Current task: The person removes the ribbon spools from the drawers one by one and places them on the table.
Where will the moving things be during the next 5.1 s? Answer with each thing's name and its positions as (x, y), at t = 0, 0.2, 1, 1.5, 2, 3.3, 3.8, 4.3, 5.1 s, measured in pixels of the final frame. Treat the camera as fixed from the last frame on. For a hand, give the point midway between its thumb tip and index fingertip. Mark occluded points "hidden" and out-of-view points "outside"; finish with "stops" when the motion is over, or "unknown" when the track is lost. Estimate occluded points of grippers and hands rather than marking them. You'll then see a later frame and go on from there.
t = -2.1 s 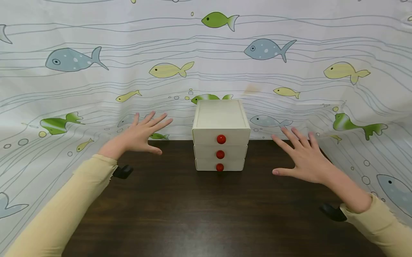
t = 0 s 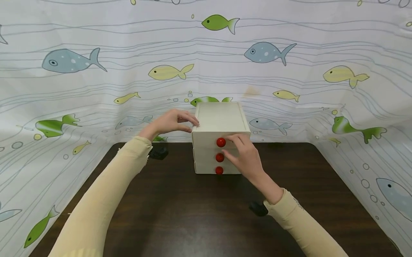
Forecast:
cream drawer with red knob: (221, 140) (221, 140) (221, 140) (220, 139) (221, 142) (223, 171) (222, 175) stops
right hand: (221, 145) (219, 144) (216, 142) (216, 142) (216, 144) (220, 181) (219, 185) (222, 185) (233, 164)

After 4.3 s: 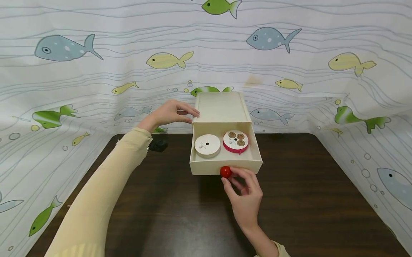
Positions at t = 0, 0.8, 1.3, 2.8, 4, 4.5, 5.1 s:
white ribbon spool: (207, 145) (207, 146) (207, 146) (206, 147) (235, 117) (261, 106) (276, 115)
right hand: (223, 176) (235, 156) (218, 134) (203, 150) (230, 121) (256, 109) (273, 115)

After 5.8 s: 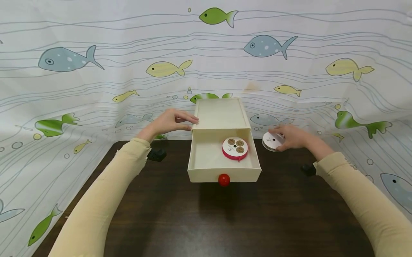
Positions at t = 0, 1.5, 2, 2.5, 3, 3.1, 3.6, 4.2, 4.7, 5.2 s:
white ribbon spool: (273, 141) (270, 165) (270, 164) stops
right hand: (270, 141) (266, 166) (266, 165) (263, 163) (263, 161) (263, 161) (265, 145) (262, 121) (247, 119) (230, 144)

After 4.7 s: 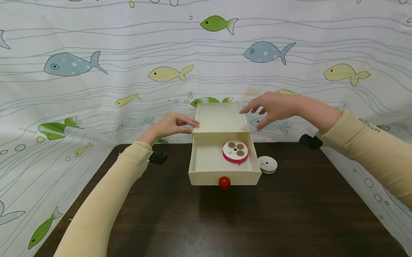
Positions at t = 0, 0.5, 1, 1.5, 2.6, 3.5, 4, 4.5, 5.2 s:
pink ribbon spool: (235, 151) (235, 151) (235, 152) (225, 153) (220, 156) (216, 150) (225, 137) (249, 117) (282, 117)
right hand: (247, 122) (231, 146) (229, 156) (220, 158) (214, 164) (208, 157) (216, 145) (240, 121) (274, 119)

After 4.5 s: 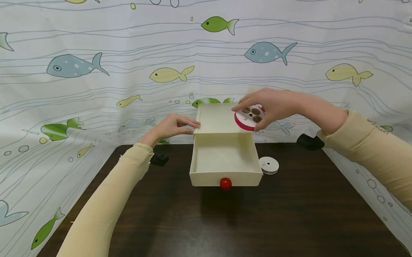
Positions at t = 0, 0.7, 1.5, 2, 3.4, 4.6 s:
pink ribbon spool: (250, 117) (284, 117) (291, 146) (290, 157) (290, 166) (290, 166)
right hand: (240, 121) (275, 120) (284, 148) (285, 159) (284, 166) (273, 148)

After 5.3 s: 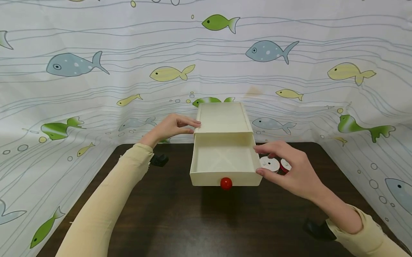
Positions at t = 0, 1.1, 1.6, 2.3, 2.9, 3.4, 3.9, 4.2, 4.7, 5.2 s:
cream drawer with red knob: (226, 178) (226, 178) (226, 175) (225, 159) (223, 145) (223, 141) stops
right hand: (253, 162) (228, 192) (226, 187) (224, 167) (222, 151) (222, 146) (224, 150) (224, 158) (219, 161) (218, 159)

